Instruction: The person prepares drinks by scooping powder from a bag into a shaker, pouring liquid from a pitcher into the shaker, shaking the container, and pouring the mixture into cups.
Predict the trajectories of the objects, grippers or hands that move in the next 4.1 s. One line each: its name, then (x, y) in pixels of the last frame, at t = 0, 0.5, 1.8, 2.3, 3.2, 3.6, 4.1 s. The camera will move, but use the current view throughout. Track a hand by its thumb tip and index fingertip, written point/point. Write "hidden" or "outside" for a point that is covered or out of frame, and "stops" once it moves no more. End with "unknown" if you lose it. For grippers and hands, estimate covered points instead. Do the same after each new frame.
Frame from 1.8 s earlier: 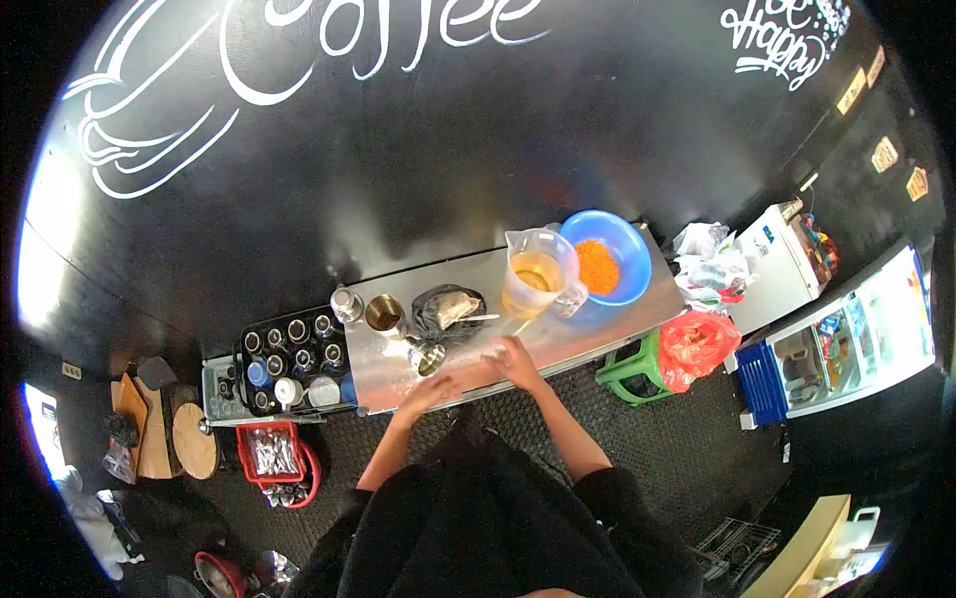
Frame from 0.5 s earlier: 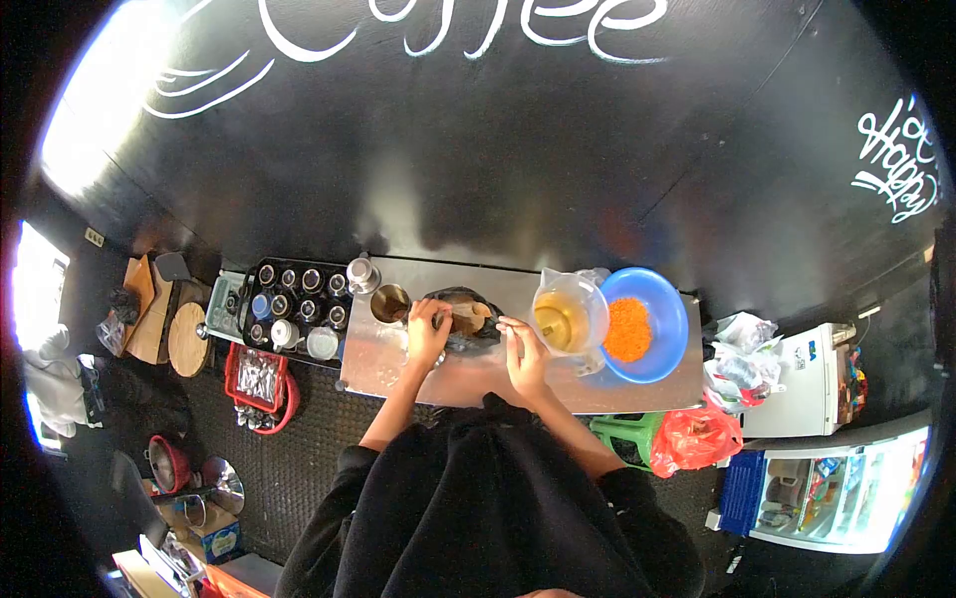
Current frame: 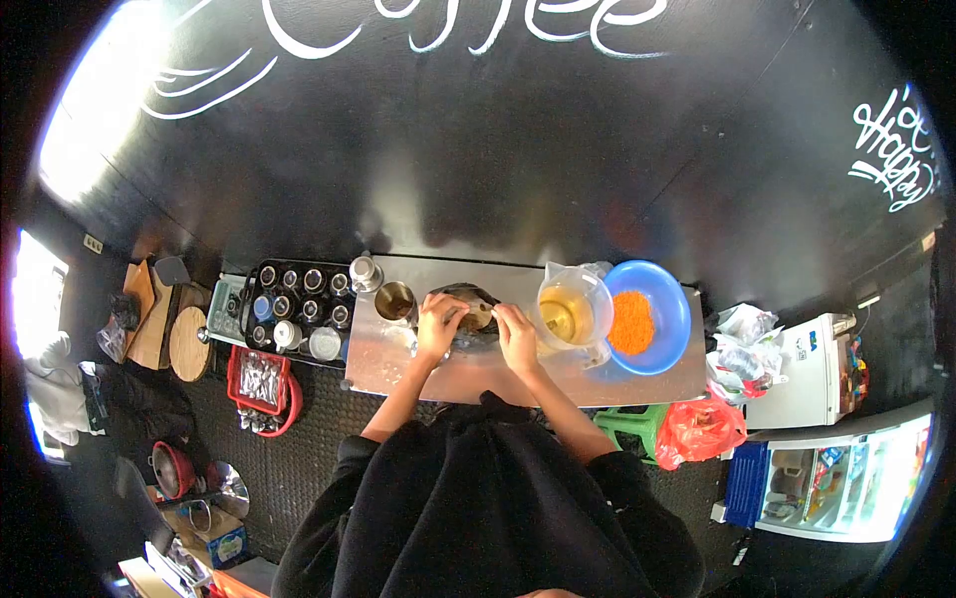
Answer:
right hand: (497, 315)/(496, 308) (481, 321)/(476, 312) (515, 315)/(512, 308) (530, 325)/(527, 320) (516, 320)/(513, 316) (487, 328)/(480, 319) (483, 325)/(480, 317)

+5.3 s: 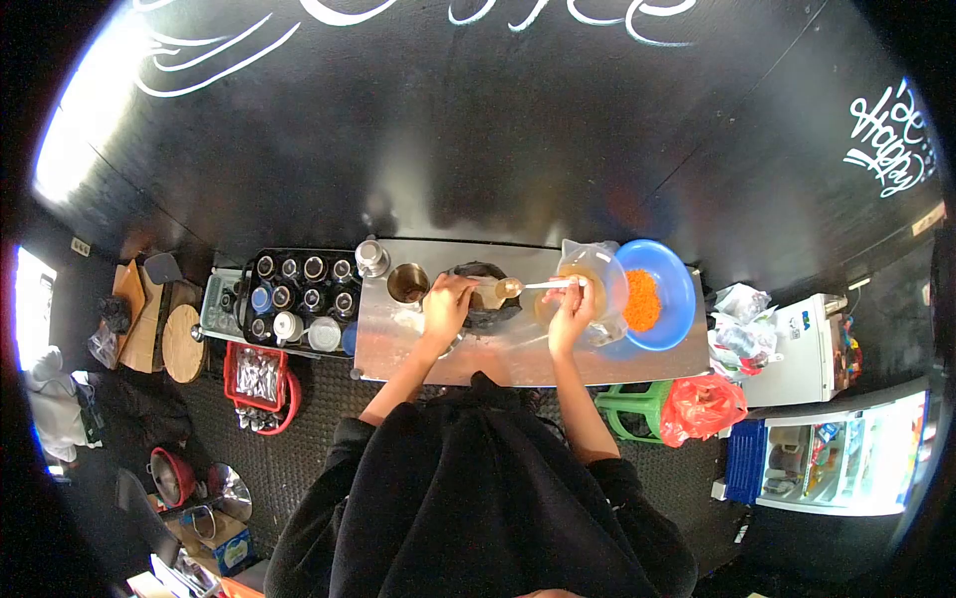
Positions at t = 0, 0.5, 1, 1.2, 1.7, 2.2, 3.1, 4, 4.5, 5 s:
metal spoon: (538, 286) (480, 271) (414, 291) (413, 292) (456, 263) (513, 297) hidden (525, 288) (483, 267) (419, 289)
left hand: (471, 288)/(474, 284) (475, 312)/(476, 307) (464, 323)/(464, 314) (461, 320)/(460, 312) (459, 306)/(461, 300) (465, 296)/(465, 292) (465, 302)/(466, 296) (467, 287)/(468, 283) (470, 301)/(471, 296) (467, 317)/(466, 305)
right hand: (572, 280)/(565, 279) (522, 263)/(510, 261) (433, 294)/(423, 287) (432, 294)/(422, 287) (497, 272)/(485, 266) (539, 304)/(531, 300) (498, 298)/(493, 296) (558, 284)/(549, 282) (527, 266)/(516, 265) (440, 278)/(436, 276)

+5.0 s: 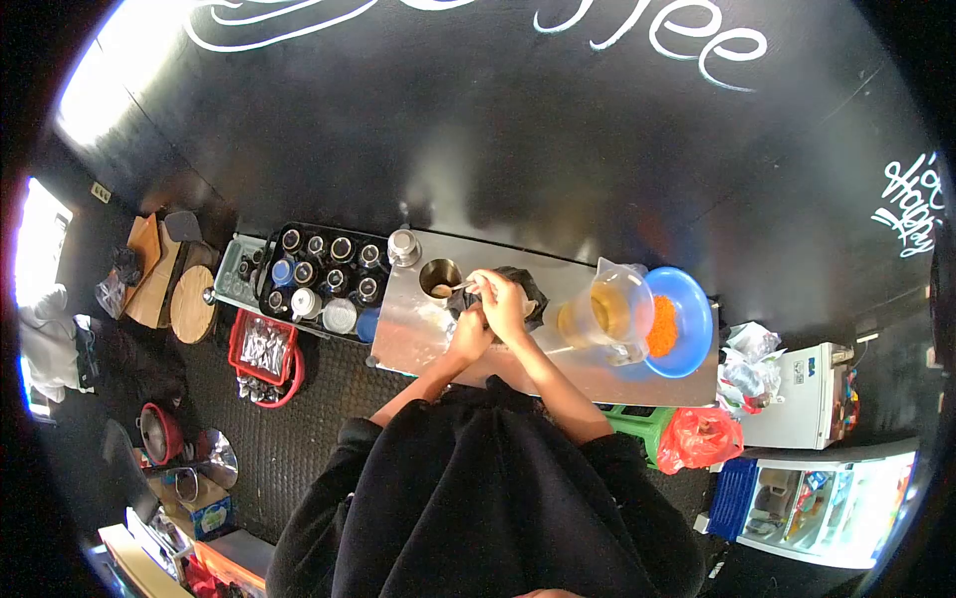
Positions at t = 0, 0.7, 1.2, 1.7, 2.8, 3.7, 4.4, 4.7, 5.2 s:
metal spoon: (456, 287) (573, 292) (549, 305) (567, 301) (526, 336) (526, 336) hidden hidden hidden
steel shaker cup: (439, 278) (439, 278) (439, 278) (439, 278) (439, 278) (501, 318) (546, 343) (551, 346) (553, 348)
clear plastic pitcher: (608, 311) (608, 311) (608, 311) (608, 311) (608, 311) (611, 319) (623, 364) stops
left hand: (495, 321)/(496, 309) (497, 298)/(498, 293) (498, 290)/(499, 286) (493, 292)/(491, 284) (457, 306)/(410, 287) (518, 337)/(494, 291) (556, 364)/(546, 317) (557, 369)/(553, 319) (562, 369)/(555, 321)
right hand: (476, 278)/(472, 276) (612, 296)/(600, 293) (564, 312)/(558, 305) (593, 312)/(587, 306) (598, 368)/(599, 359) (654, 341)/(646, 320) (668, 371)/(656, 354) (663, 370)/(659, 356) (660, 364)/(661, 355)

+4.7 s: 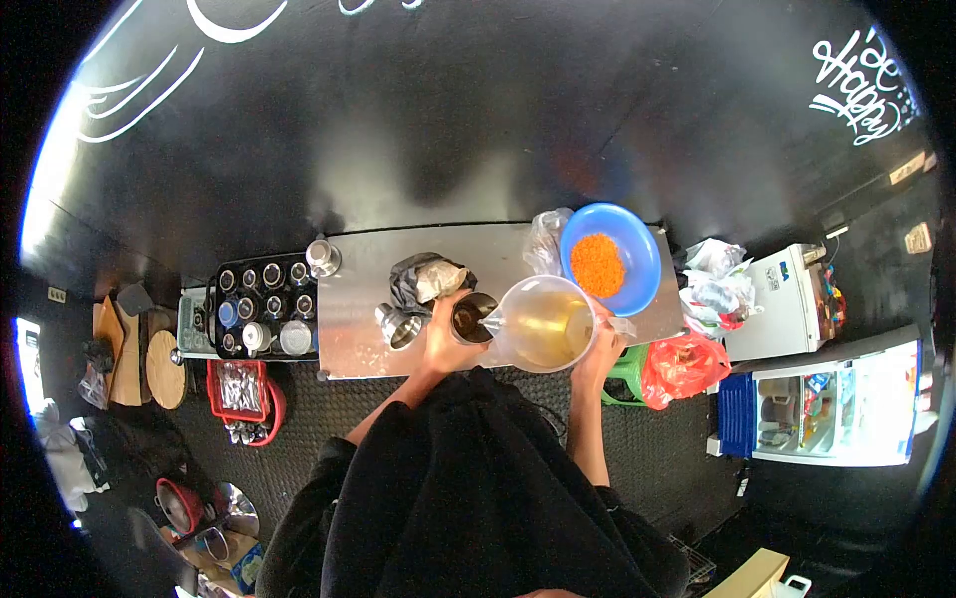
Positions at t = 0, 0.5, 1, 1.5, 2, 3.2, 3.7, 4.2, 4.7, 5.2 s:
steel shaker cup: (474, 318) (476, 320) (478, 317) (478, 300) (483, 299) (504, 320) (507, 318) (494, 308) (465, 293) (449, 299)
clear plastic pitcher: (542, 323) (545, 321) (553, 314) (557, 305) (567, 301) (584, 320) (582, 314) (576, 305) (542, 297) (531, 292)
left hand: (486, 340)/(468, 291) (491, 338)/(470, 291) (494, 337)/(471, 290) (493, 323)/(471, 272) (496, 320)/(477, 268) (518, 342)/(497, 294) (521, 339)/(498, 294) (515, 329)/(486, 284) (487, 310)/(450, 271) (472, 314)/(432, 277)
right hand: (596, 317)/(590, 302) (593, 310)/(593, 300) (598, 301)/(597, 294) (605, 286)/(603, 281) (613, 275)/(610, 264) (614, 291)/(614, 281) (617, 292)/(620, 279) (633, 286)/(621, 272) (599, 283)/(573, 270) (586, 291)/(568, 292)

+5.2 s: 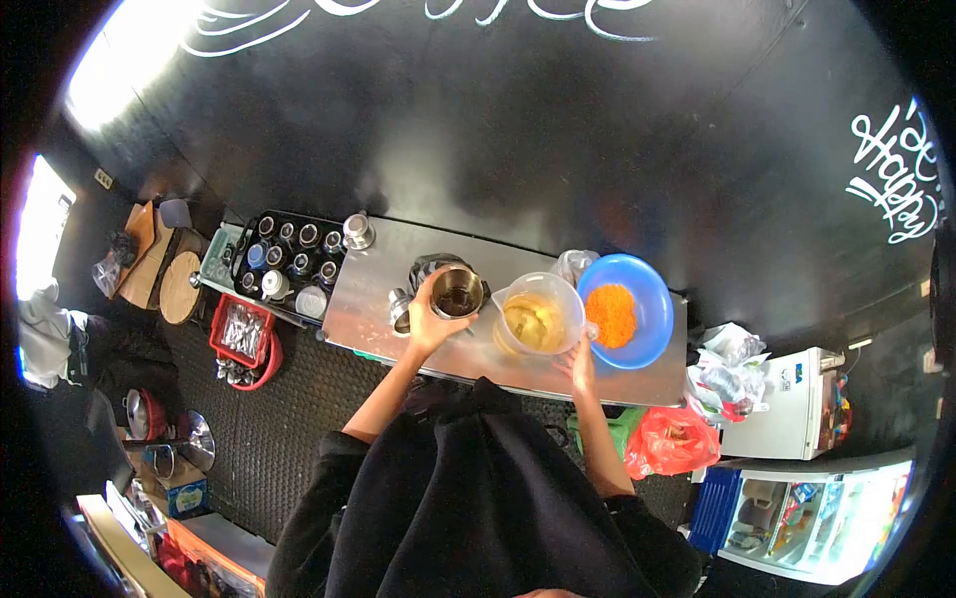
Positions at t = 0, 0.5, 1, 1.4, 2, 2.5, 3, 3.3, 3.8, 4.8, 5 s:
steel shaker cup: (456, 295) (462, 299) (469, 317) (481, 323) (486, 324) (471, 309) (358, 284) (307, 279) (325, 279) (390, 274) (386, 275)
steel shaker lid: (399, 312) (399, 312) (399, 312) (399, 312) (399, 312) (399, 312) (399, 312) (396, 306) (375, 255) (416, 247) (405, 250)
clear plastic pitcher: (536, 317) (537, 319) (548, 338) (552, 353) (552, 358) (542, 312) (510, 273) stops
left hand: (473, 315)/(446, 270) (477, 321)/(455, 275) (482, 341)/(464, 293) (492, 347)/(478, 300) (491, 347)/(481, 300) (492, 334)/(468, 282) (382, 304)/(346, 257) (328, 298)/(301, 254) (340, 304)/(325, 252) (400, 297)/(406, 247) (396, 301)/(408, 249)
right hand: (589, 330)/(574, 328) (577, 330)/(577, 339) (592, 348)/(589, 356) (587, 354)/(589, 357) (583, 358)/(595, 365) (582, 325)/(580, 332) (519, 297)/(537, 295) (389, 315)/(399, 290) (355, 264)/(387, 240) (384, 269)/(427, 228) (374, 274)/(416, 229)

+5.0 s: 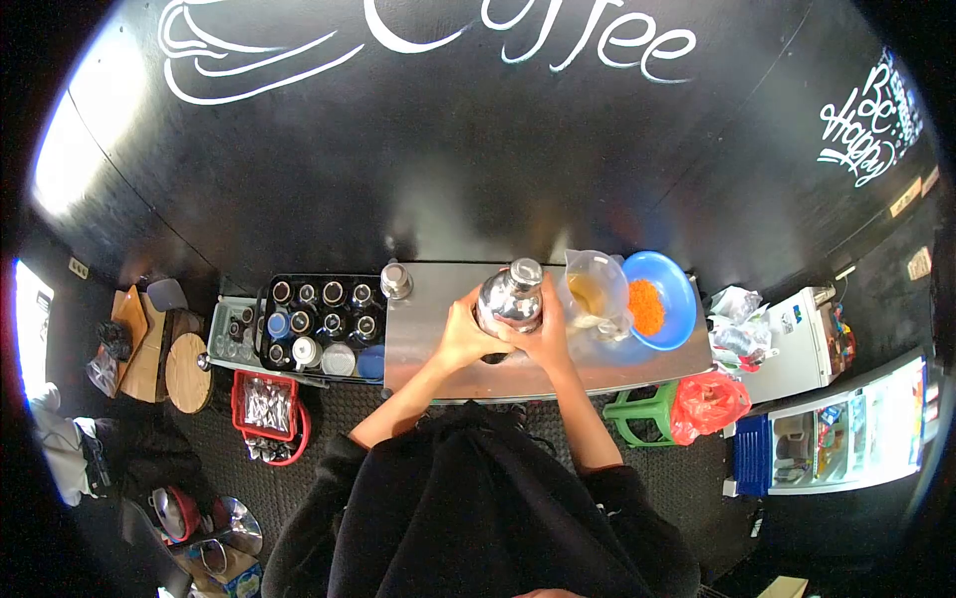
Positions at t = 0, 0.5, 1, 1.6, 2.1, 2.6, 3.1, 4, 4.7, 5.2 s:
steel shaker cup: (499, 320) (501, 329) (518, 348) (523, 331) (471, 324) (464, 305) (460, 315) (495, 329) (513, 327) (514, 317)
steel shaker lid: (514, 293) (518, 290) (530, 273) (551, 259) (493, 258) (481, 260) (474, 243) (522, 284) (519, 233) (514, 220)
left hand: (516, 342)/(507, 291) (518, 338)/(508, 298) (476, 295)/(487, 295) (463, 321)/(480, 305) (474, 354)/(484, 295) (497, 327)/(462, 281) (469, 344)/(480, 293) (515, 370)/(474, 290) (365, 285)/(349, 270) (421, 278)/(424, 265)
right hand: (493, 322)/(522, 271) (493, 331)/(539, 266) (521, 315)/(553, 265) (533, 304)/(563, 266) (491, 327)/(479, 212) (449, 302)/(484, 243) (472, 313)/(491, 222) (493, 324)/(543, 261) (550, 234)/(523, 231) (541, 245)/(515, 242)

